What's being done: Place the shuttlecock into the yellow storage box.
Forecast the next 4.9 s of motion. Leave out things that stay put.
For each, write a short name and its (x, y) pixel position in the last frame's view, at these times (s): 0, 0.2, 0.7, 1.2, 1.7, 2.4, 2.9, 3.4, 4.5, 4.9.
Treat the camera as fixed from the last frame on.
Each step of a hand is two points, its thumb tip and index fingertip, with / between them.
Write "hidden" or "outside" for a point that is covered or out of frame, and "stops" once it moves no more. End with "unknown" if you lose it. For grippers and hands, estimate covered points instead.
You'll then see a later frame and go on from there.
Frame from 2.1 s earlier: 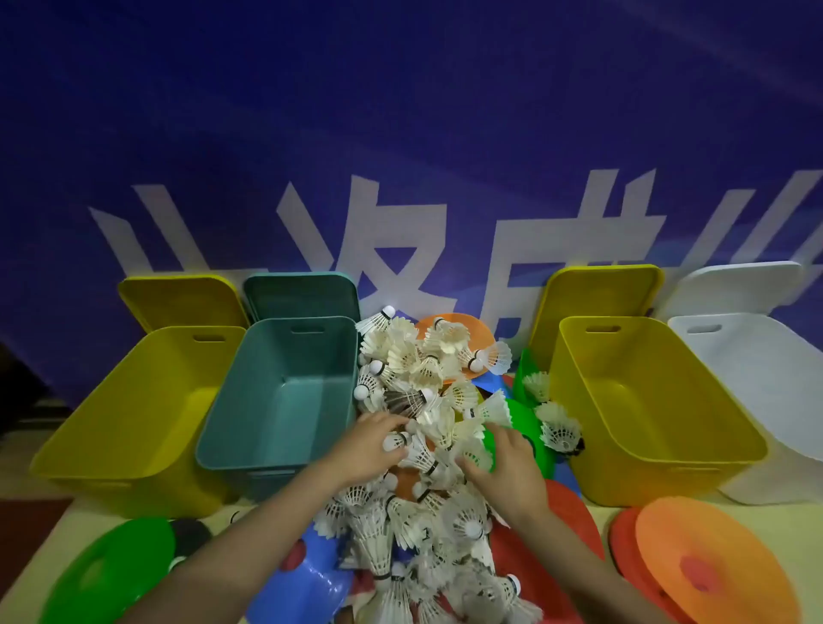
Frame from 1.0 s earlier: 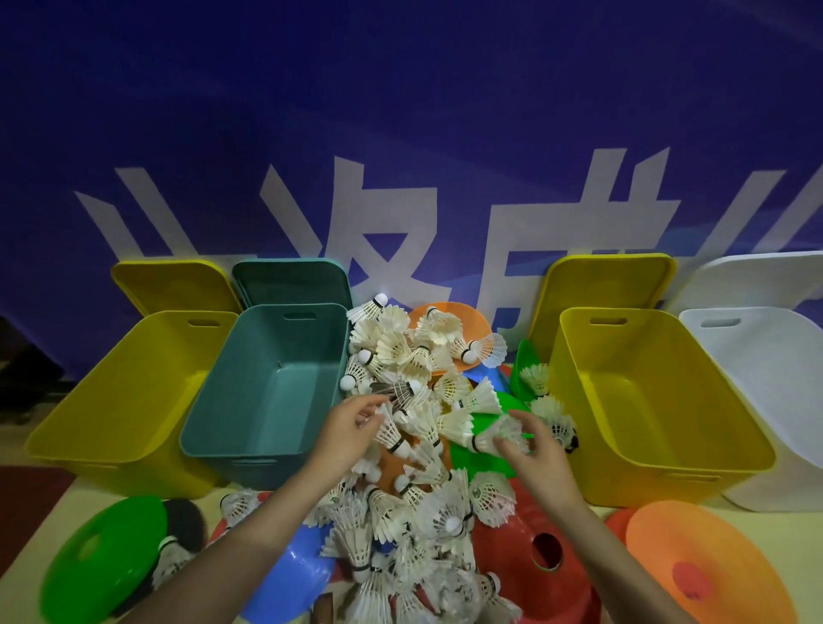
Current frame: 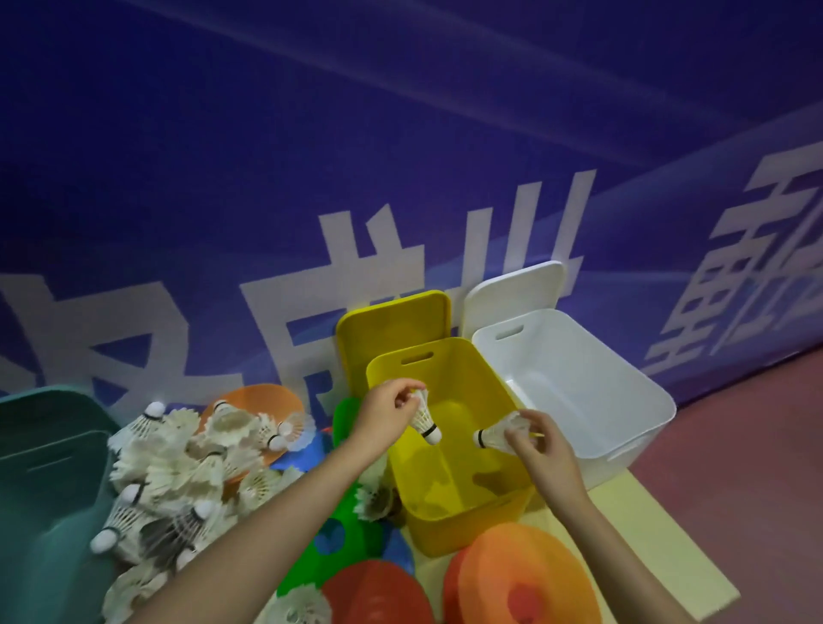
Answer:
white feather shuttlecock: (423, 418) (433, 429) (429, 469) (429, 469) (429, 469) (429, 469) hidden hidden hidden hidden
white feather shuttlecock: (502, 434) (507, 424) (506, 439) (450, 434) (450, 455) (448, 469) stops
left hand: (414, 397)/(426, 388) (426, 412)/(431, 403) (436, 434)/(435, 424) (394, 451)/(380, 422) (388, 451)/(376, 425) outside/(236, 586) outside outside outside outside
right hand: (508, 428)/(513, 415) (500, 424)/(506, 407) (496, 441)/(500, 421) (444, 430)/(459, 427) (445, 459)/(462, 453) outside/(363, 611) outside outside outside outside

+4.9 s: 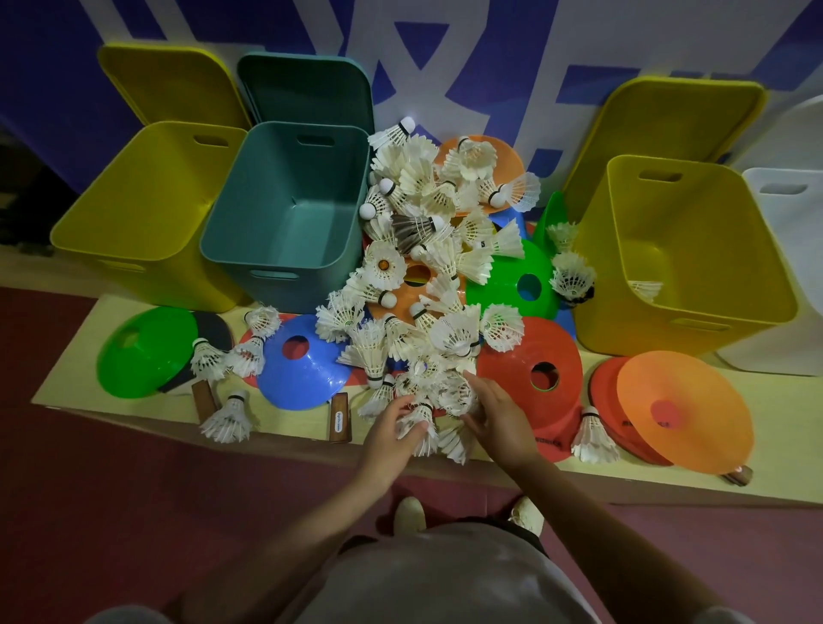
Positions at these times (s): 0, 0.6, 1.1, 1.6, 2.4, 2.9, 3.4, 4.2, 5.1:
white feather shuttlecock: (418, 426) (410, 434) (404, 422) (432, 400) (591, 267) (681, 247) (647, 298) (654, 306) hidden
tangled pair of white shuttlecocks: (454, 414) (467, 416) (479, 402) (515, 386) (677, 271) (733, 254) (694, 286) (611, 256) (636, 262)
left hand: (426, 421)/(418, 395) (417, 427)/(411, 400) (398, 411)/(404, 401) (421, 377)/(429, 369) (580, 250)/(580, 246) (690, 249)/(679, 238) (676, 267)/(668, 258) (613, 251)/(606, 224) (534, 318)/(531, 288)
right hand: (464, 419)/(462, 372) (477, 414)/(482, 368) (479, 399)/(494, 368) (518, 378)/(543, 352) (697, 263)/(715, 249) (757, 244)/(777, 221) (719, 275)/(737, 247) (625, 247)/(636, 238) (618, 427)/(616, 415)

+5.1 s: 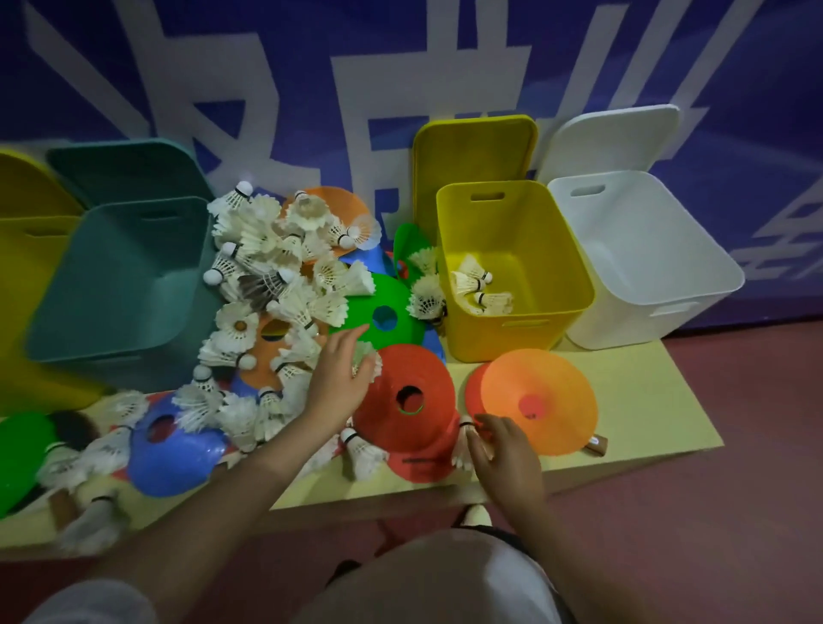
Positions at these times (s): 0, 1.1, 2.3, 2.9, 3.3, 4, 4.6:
white feather shuttlecock: hidden (314, 399) (485, 272) (482, 269) (485, 268) (476, 262) (476, 262)
white feather shuttlecock: (465, 444) (454, 430) (558, 252) (547, 246) (549, 246) (518, 270) hidden
left hand: (371, 351)/(367, 323) (318, 412)/(306, 375) (487, 277)/(482, 259) (482, 279)/(470, 268) (494, 278)/(482, 253) (443, 257)/(433, 233) (448, 254)/(438, 235)
right hand: (468, 435)/(471, 422) (440, 449)/(460, 420) (550, 269)/(565, 247) (542, 261)/(552, 237) (543, 259)/(555, 236) (508, 277)/(520, 274) (496, 247)/(509, 230)

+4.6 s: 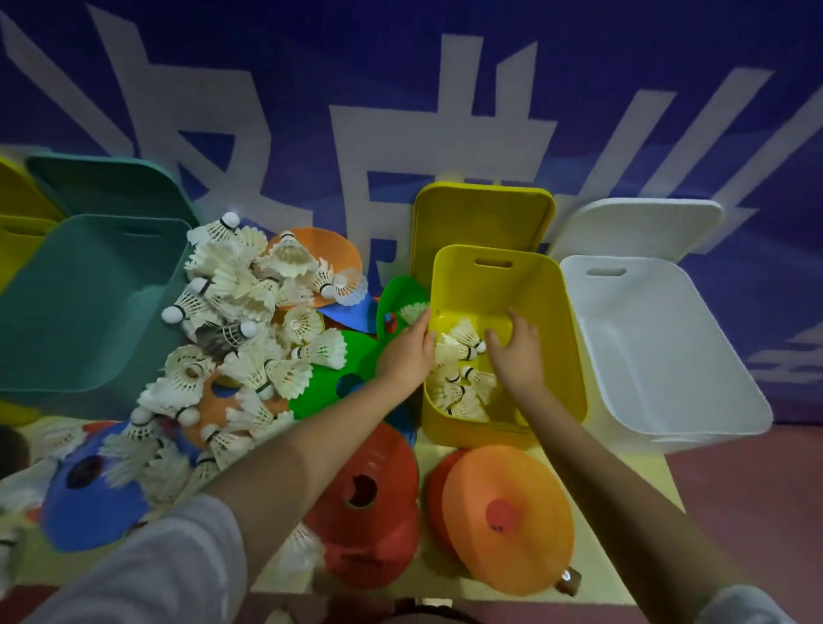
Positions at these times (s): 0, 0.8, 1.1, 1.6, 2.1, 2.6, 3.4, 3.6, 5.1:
white feather shuttlecock: outside outside outside outside outside (34, 591) (115, 541) (147, 502) (493, 327)
white feather shuttlecock: hidden (245, 518) (245, 518) (246, 515) (250, 518) (258, 524) (281, 530) (308, 510) (548, 376)
left hand: (433, 330)/(427, 305) (57, 476)/(79, 458) outside (16, 556)/outside (28, 558)/(31, 534) (81, 559)/(84, 535) (155, 520)/(165, 484) (194, 479)/(197, 451) (490, 327)/(490, 305)
right hand: (489, 330)/(509, 311) (180, 546)/(226, 507) (171, 564)/(233, 505) (194, 546)/(236, 506) (200, 546)/(232, 514) (210, 552)/(242, 519) (246, 551)/(265, 532) (278, 532)/(298, 517) (555, 373)/(566, 362)

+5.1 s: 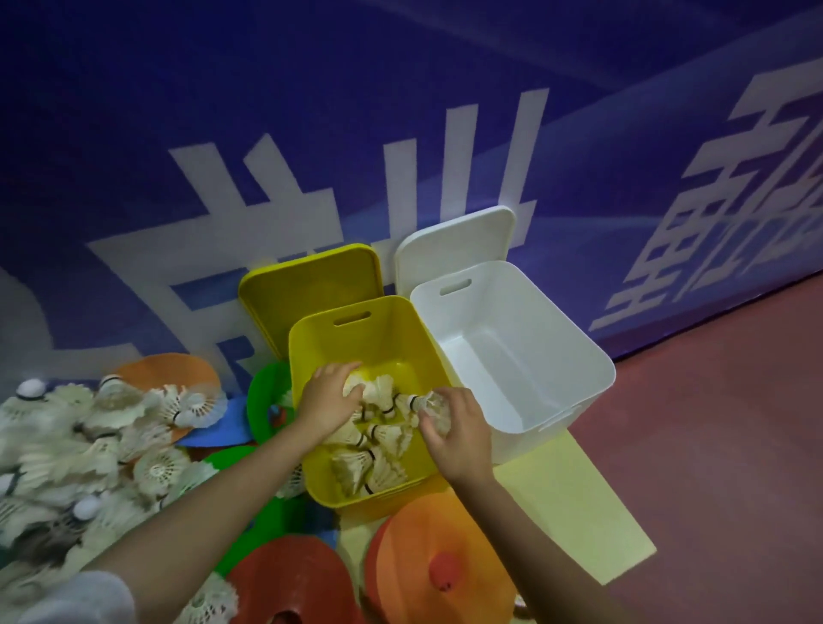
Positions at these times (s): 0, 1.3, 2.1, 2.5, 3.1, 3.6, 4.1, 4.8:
white feather shuttlecock: hidden hidden outside outside outside outside outside (252, 463)
white feather shuttlecock: outside outside outside outside outside outside outside (405, 436)
left hand: (362, 383)/(356, 360) (272, 421)/(276, 400) outside outside outside outside outside (246, 437)/(240, 430)
right hand: (423, 409)/(433, 391) (333, 410)/(332, 391) outside outside outside outside outside (382, 465)/(410, 434)

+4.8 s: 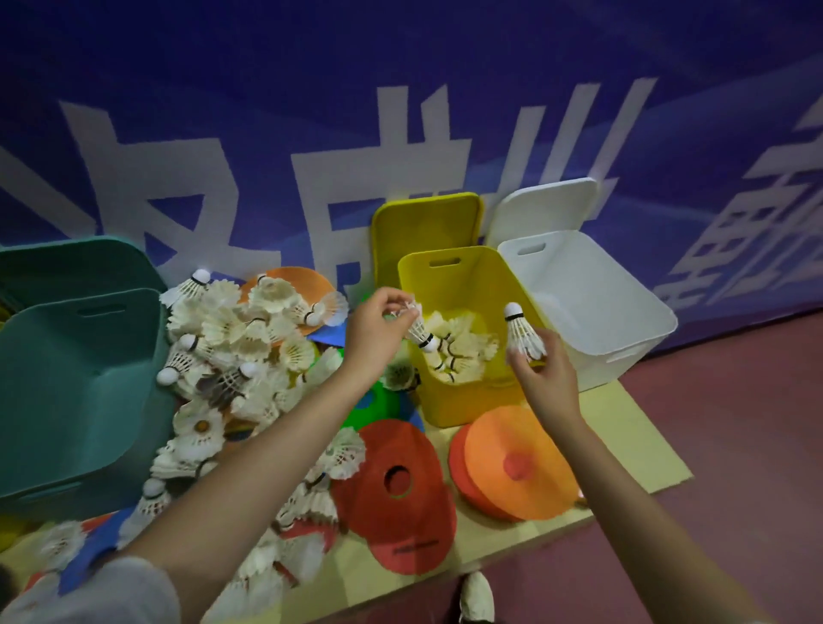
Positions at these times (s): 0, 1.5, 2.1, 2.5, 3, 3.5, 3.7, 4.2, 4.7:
white feather shuttlecock: (522, 332) (481, 351) (472, 347) hidden hidden hidden hidden hidden hidden
white feather shuttlecock: hidden hidden hidden hidden hidden hidden (241, 418) (263, 402) (281, 364)
white feather shuttlecock: (341, 454) (341, 454) (341, 454) (341, 454) (341, 454) (338, 439) (355, 439) (376, 444) (388, 394)
left hand: (415, 308)/(411, 302) (414, 319)/(402, 300) (411, 319)/(400, 300) (399, 311)/(392, 297) (258, 398)/(275, 383) (248, 469)/(236, 437) (259, 441)/(237, 408) (265, 403)/(265, 380) (270, 356)/(271, 333)
right hand: (510, 346)/(527, 330) (480, 358)/(479, 342) (469, 355)/(471, 333) (469, 323)/(464, 310) (340, 455)/(349, 403) (330, 459)/(343, 418) (344, 457)/(363, 416) (366, 459)/(386, 419) (385, 404)/(400, 371)

